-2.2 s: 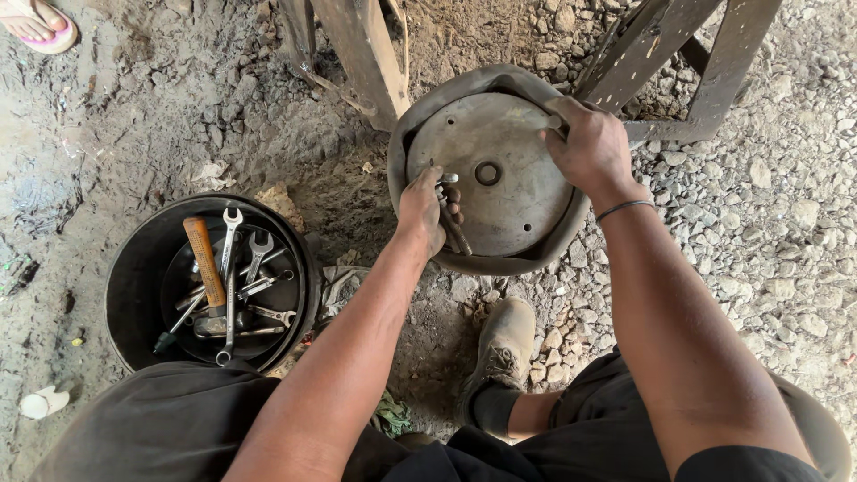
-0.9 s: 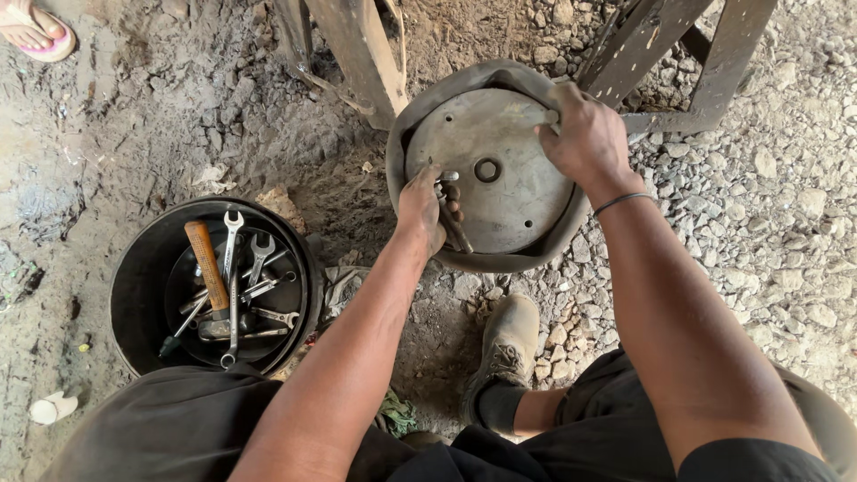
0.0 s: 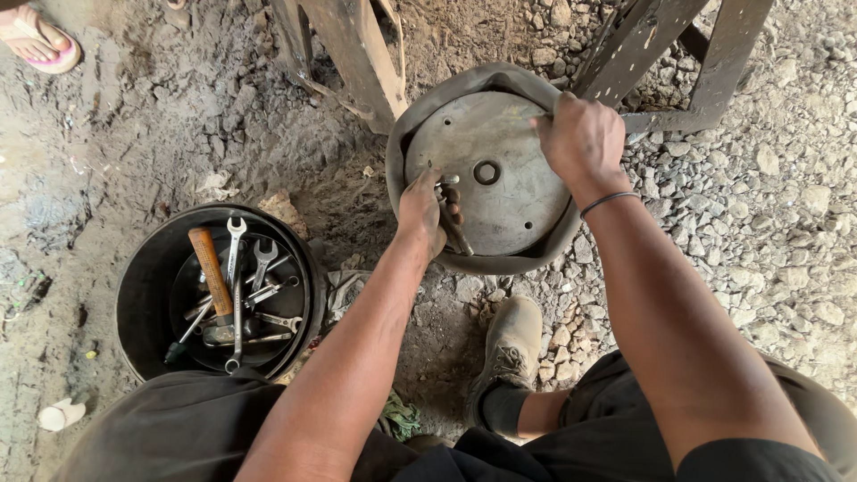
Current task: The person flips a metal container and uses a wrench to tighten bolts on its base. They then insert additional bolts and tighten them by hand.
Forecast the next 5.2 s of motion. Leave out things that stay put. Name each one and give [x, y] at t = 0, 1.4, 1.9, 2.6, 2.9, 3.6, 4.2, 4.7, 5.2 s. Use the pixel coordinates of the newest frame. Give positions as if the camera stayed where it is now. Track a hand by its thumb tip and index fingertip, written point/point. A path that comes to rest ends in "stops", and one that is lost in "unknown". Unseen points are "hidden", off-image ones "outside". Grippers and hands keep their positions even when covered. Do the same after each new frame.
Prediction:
right hand: [539, 120]/[566, 127] [539, 114]/[556, 118] [537, 120]/[564, 124] [538, 121]/[570, 124] [537, 117]/[562, 117] [538, 114]/[557, 116] [533, 131]/[555, 108] [536, 120]/[546, 109] [537, 124]/[560, 118]

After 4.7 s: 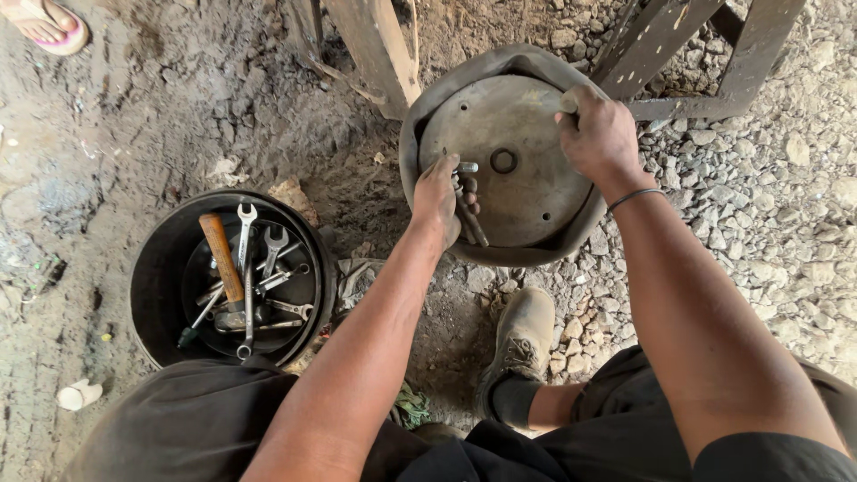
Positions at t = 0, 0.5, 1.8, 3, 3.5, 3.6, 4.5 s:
right hand: [556, 112]/[566, 101] [556, 116]/[580, 110] [555, 112]/[568, 110] [557, 118]/[589, 125] [556, 121]/[569, 103] [558, 117]/[573, 121] [555, 113]/[581, 109]

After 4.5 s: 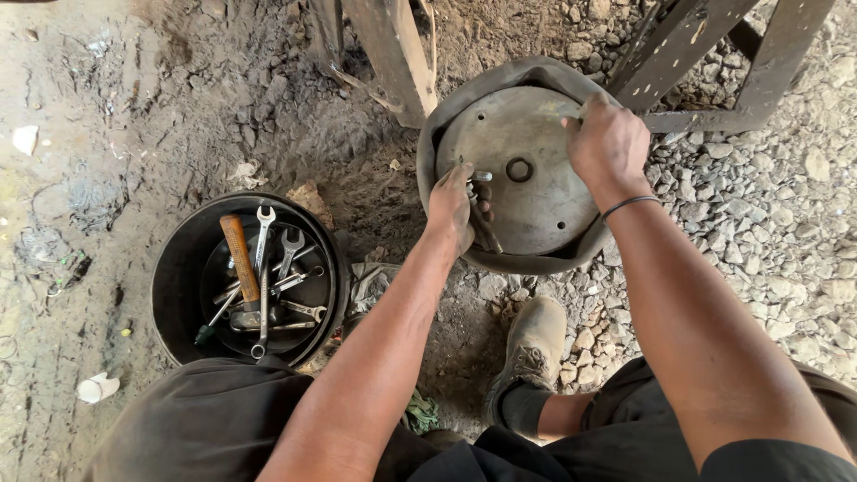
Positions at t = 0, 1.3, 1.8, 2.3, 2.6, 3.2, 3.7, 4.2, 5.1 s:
right hand: [566, 122]/[592, 118] [559, 131]/[587, 113] [564, 129]/[592, 127] [562, 131]/[598, 131] [569, 131]/[590, 128] [569, 126]/[578, 121] [571, 134]/[607, 146] [570, 124]/[582, 125] [563, 130]/[597, 131]

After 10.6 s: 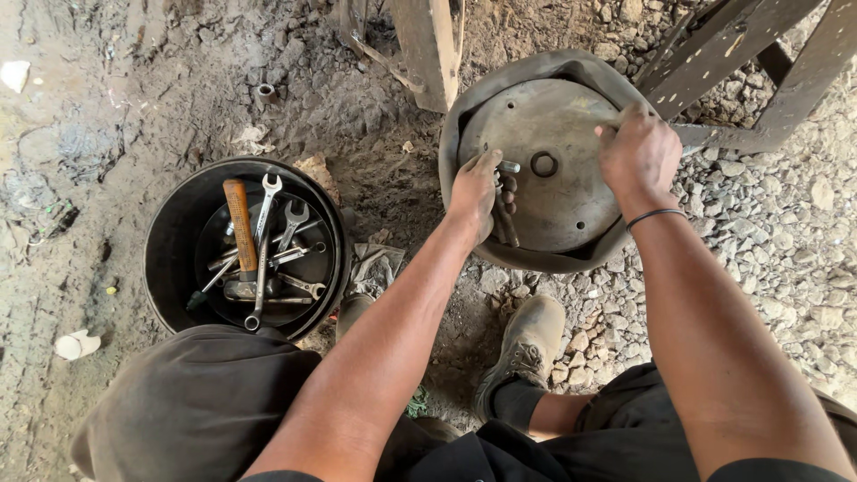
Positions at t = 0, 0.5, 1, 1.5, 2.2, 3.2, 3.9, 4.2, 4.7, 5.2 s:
bunch of steel bolts: [502, 190] [500, 190] [501, 191] [502, 189] [510, 200] hidden [401, 198] [411, 201] stops
steel bolt: hidden hidden hidden hidden [530, 150] [528, 161] [518, 94] [504, 91] hidden hidden
left hand: [497, 150]/[510, 165] [494, 151]/[512, 168] [495, 151]/[509, 166] [496, 149]/[511, 164] [524, 154]/[534, 157] [512, 64]/[503, 63] [472, 190]/[469, 165] [476, 197]/[469, 181] [486, 192]/[476, 180] [485, 192]/[469, 184]
right hand: [599, 128]/[626, 127] [596, 131]/[628, 129] [596, 126]/[628, 124] [602, 125]/[623, 112] [522, 184]/[511, 150] [526, 151]/[527, 141] [519, 103]/[522, 79] [506, 96]/[507, 88] [524, 86]/[492, 77] [500, 90]/[498, 91]

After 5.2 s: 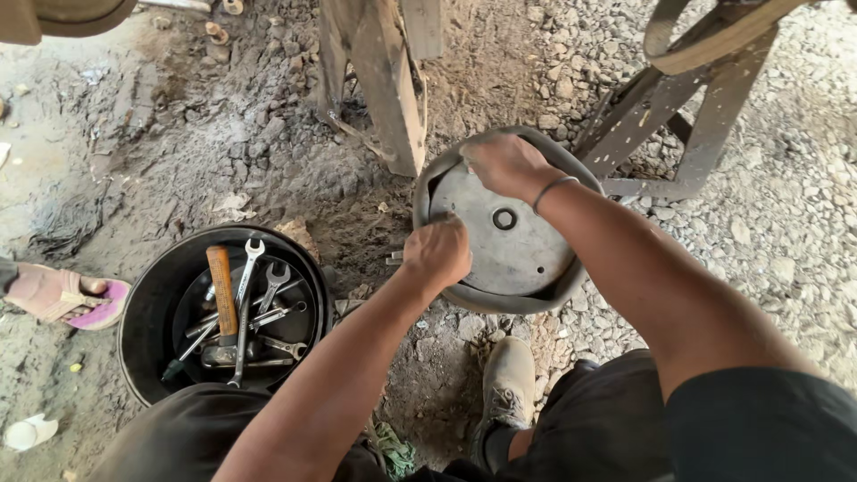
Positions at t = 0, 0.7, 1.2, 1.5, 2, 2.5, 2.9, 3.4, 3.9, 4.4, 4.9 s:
left hand: [464, 251]/[448, 244] [460, 253]/[447, 243] [462, 246]/[452, 250] [440, 263]/[449, 250] [418, 235]/[431, 229] [428, 256]/[430, 249] [440, 259]/[431, 261] [458, 249]/[446, 249] [422, 258]/[420, 255] [433, 262]/[436, 256] [460, 254]/[444, 245]

